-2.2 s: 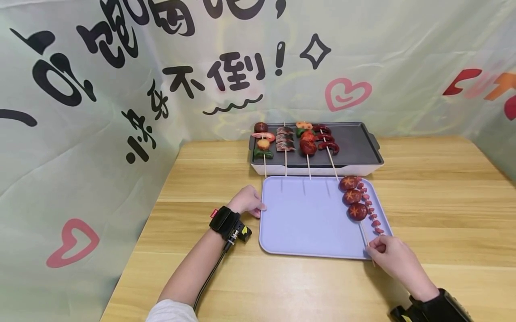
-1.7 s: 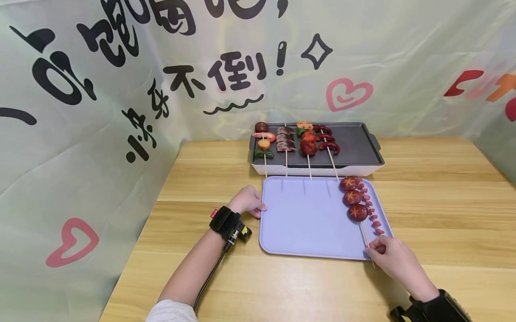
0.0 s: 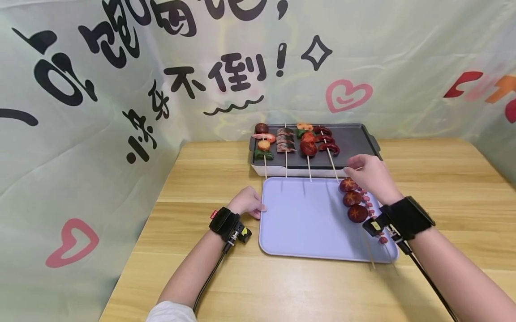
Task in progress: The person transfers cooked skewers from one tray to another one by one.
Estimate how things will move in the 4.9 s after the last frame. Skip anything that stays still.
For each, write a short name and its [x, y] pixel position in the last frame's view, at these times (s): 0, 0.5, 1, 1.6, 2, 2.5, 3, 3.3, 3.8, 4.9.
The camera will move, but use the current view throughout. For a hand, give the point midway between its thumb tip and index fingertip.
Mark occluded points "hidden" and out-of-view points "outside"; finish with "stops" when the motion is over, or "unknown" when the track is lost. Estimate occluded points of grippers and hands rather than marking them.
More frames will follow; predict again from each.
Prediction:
dark red octopus tentacle skewer: [327, 147] [327, 147] [327, 147] [327, 147] [327, 147] [327, 145] [330, 140] [332, 143] [332, 148] [335, 161]
right hand: [352, 168] [344, 168] [340, 172] [337, 173] [337, 172] [337, 171] [340, 168] [342, 170] [342, 178] [347, 199]

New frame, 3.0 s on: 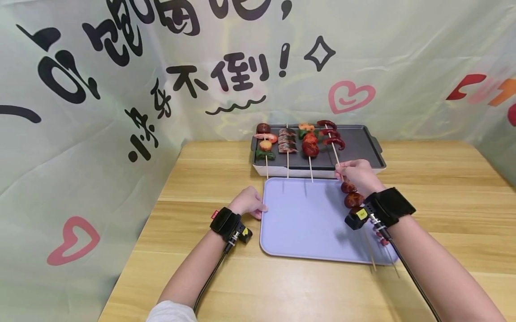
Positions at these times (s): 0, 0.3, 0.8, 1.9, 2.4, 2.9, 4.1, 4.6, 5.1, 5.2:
dark red octopus tentacle skewer: [332, 141] [334, 144] [335, 149] [337, 163] [341, 173] [344, 185] [340, 208] stops
right hand: [342, 169] [343, 171] [344, 179] [349, 201] [351, 213] [352, 229] [348, 254] stops

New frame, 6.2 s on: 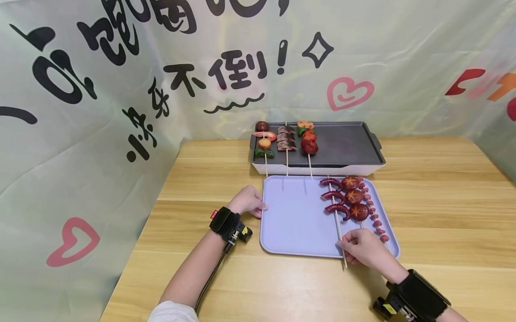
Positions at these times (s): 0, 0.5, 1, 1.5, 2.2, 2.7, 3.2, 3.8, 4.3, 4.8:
right hand: [345, 249] [348, 232] [342, 183] [331, 159] [321, 163] [314, 169] stops

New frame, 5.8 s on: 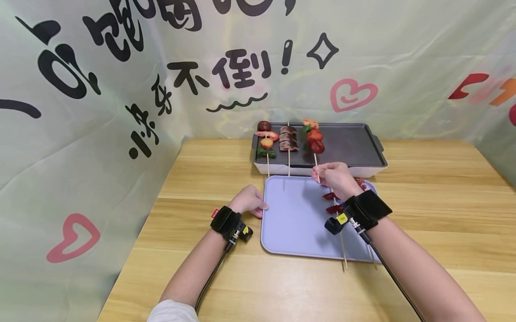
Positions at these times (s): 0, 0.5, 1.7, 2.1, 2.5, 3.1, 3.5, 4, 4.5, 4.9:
mixed vegetable skewer with tomato: [314, 141] [316, 144] [316, 164] [316, 172] [320, 182] [321, 197] [319, 201] [316, 202] stops
right hand: [319, 170] [320, 175] [323, 204] [323, 216] [325, 227] [326, 247] [324, 249] stops

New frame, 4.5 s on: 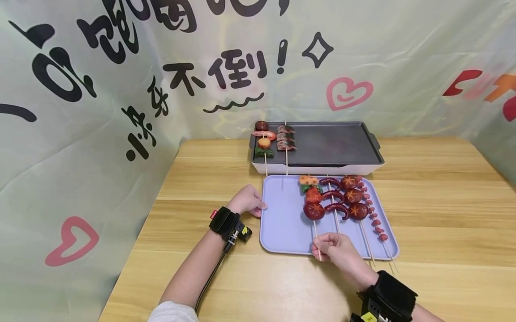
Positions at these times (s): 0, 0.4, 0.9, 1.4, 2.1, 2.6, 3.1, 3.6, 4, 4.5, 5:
right hand: [318, 245] [319, 247] [320, 248] [320, 249] [341, 206] [379, 190] [389, 203] [388, 214] stops

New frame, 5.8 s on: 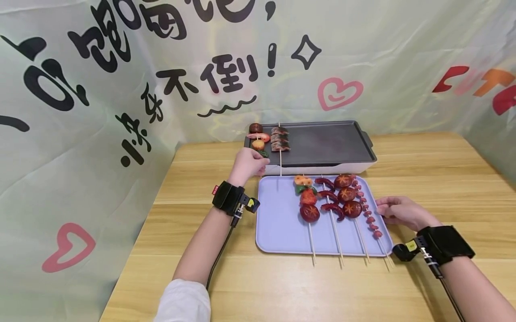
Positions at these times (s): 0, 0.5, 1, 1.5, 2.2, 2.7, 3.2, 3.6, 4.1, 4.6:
gray and pink sliced fish skewer: [280, 143] [280, 143] [280, 143] [280, 143] [280, 143] [281, 143] [281, 145] [280, 147] [285, 157] [286, 170]
left hand: [272, 163] [284, 163] [286, 167] [288, 169] [288, 169] [289, 167] [290, 169] [290, 174] [292, 190] [290, 208]

